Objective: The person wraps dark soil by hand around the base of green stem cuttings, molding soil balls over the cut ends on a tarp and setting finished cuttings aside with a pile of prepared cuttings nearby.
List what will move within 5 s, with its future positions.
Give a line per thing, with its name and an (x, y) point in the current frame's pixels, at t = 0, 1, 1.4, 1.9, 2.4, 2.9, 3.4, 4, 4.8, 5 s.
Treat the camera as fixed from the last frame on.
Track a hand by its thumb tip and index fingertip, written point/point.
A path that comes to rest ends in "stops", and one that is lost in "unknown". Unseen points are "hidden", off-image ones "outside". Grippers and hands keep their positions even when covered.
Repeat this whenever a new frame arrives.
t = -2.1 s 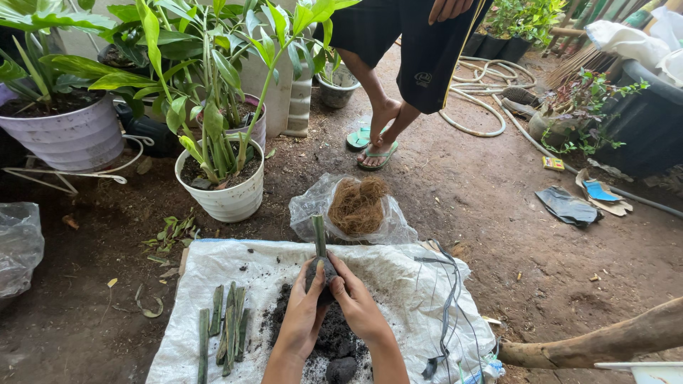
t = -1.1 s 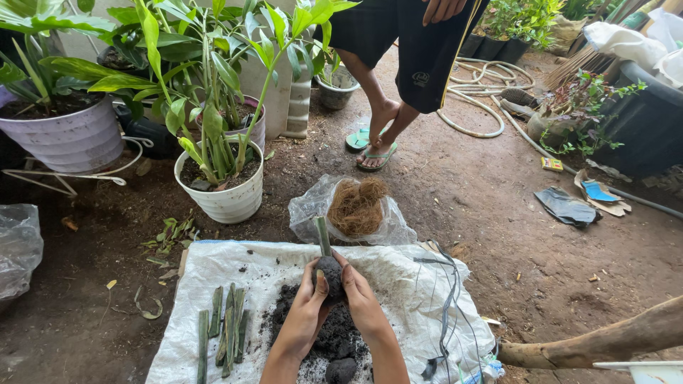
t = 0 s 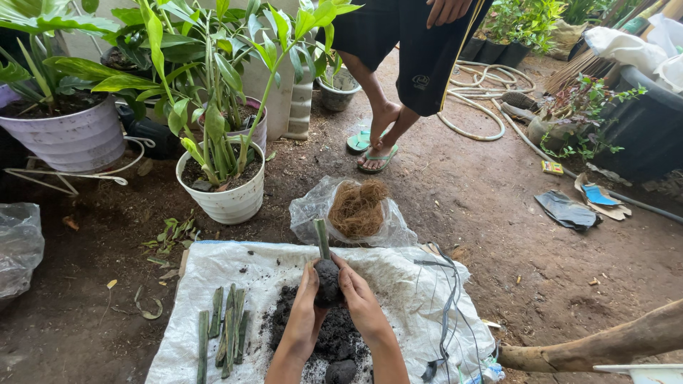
green stem cutting with soil ball: (326, 271) (325, 272) (329, 271) (322, 270) (326, 272) (325, 275) (316, 274) (313, 274) (327, 268) (341, 274)
left hand: (310, 271)/(322, 262) (299, 269)/(324, 261) (310, 270)/(329, 262) (325, 275)/(328, 264) (317, 271)/(329, 266) (312, 274)/(320, 261) (327, 283)/(323, 265) (305, 272)/(311, 259) (313, 272)/(331, 272) (321, 295)/(309, 260)
right hand: (342, 270)/(328, 257) (341, 272)/(328, 257) (346, 270)/(332, 255) (336, 273)/(328, 255) (335, 275)/(327, 254) (327, 289)/(326, 256) (328, 284)/(322, 254) (326, 275)/(313, 252) (325, 263)/(310, 256) (328, 260)/(321, 267)

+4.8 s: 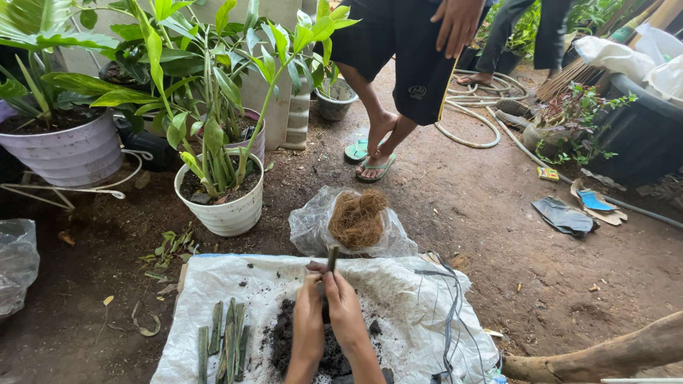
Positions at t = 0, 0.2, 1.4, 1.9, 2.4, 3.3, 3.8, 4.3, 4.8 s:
green stem cutting with soil ball: (328, 279) (343, 285) (313, 309) (325, 312) (333, 312) (333, 313) (315, 311) (342, 314) (322, 316)
left hand: (314, 284)/(331, 283) (322, 308)/(310, 272) (286, 288)/(318, 274) (288, 293)/(315, 280) (303, 301)/(319, 282) (304, 297)/(337, 286) (296, 296)/(327, 280) (314, 293)/(350, 289) (288, 292)/(324, 278)
right hand: (326, 275)/(310, 268) (329, 272)/(322, 279) (291, 299)/(314, 319) (306, 297)/(307, 320) (319, 296)/(311, 323) (308, 307)/(314, 327) (307, 315)/(305, 293) (319, 303)/(322, 329) (312, 316)/(311, 309)

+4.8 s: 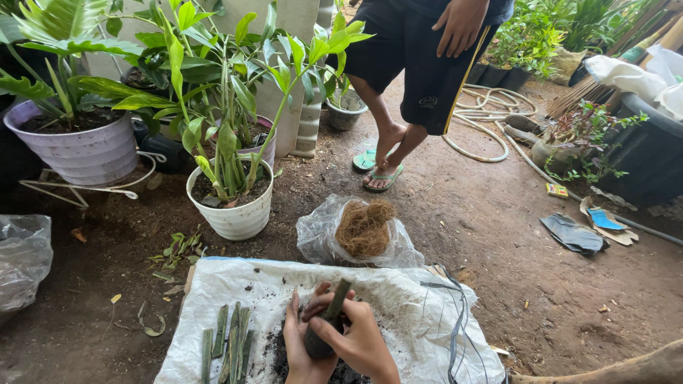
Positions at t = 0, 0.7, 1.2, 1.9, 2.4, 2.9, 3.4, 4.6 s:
green stem cutting with soil ball: (327, 324) (344, 321) (334, 324) (330, 324) (330, 322) (341, 323) (331, 323) (324, 322)
left hand: (293, 298)/(329, 286) (307, 298)/(345, 293) (301, 294)/(340, 285) (299, 295)/(335, 287) (299, 295)/(334, 287) (288, 297)/(327, 289) (298, 298)/(330, 285) (300, 298)/(320, 277)
right hand: (317, 323)/(316, 316) (326, 307)/(327, 331) (317, 317)/(322, 320) (314, 324)/(315, 324) (310, 324)/(314, 331) (323, 309)/(328, 335) (311, 317)/(314, 324) (315, 304)/(318, 304)

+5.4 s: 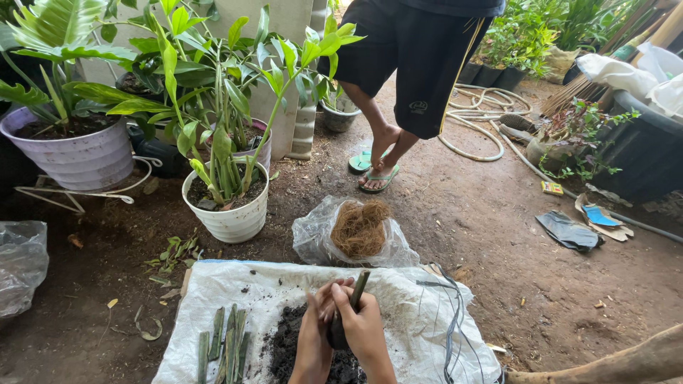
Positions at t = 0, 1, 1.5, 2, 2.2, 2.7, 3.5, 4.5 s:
green stem cutting with soil ball: (345, 317) (286, 301) (288, 301) (290, 302) (291, 302) (291, 302) (301, 307) (309, 313)
small clump of dark soil: hidden hidden hidden hidden hidden hidden (354, 305) (321, 279)
left hand: (308, 292)/(338, 281) (290, 286)/(297, 293) (292, 284)/(298, 292) (293, 284)/(300, 289) (293, 284)/(302, 289) (293, 284)/(302, 289) (303, 289)/(313, 296) (313, 299)/(326, 289)
right hand: (337, 290)/(329, 309) (316, 336)/(337, 307) (324, 342)/(339, 323) (330, 348)/(346, 331) (337, 344)/(347, 329) (339, 354)/(352, 328) (344, 310)/(351, 303) (334, 285)/(332, 283)

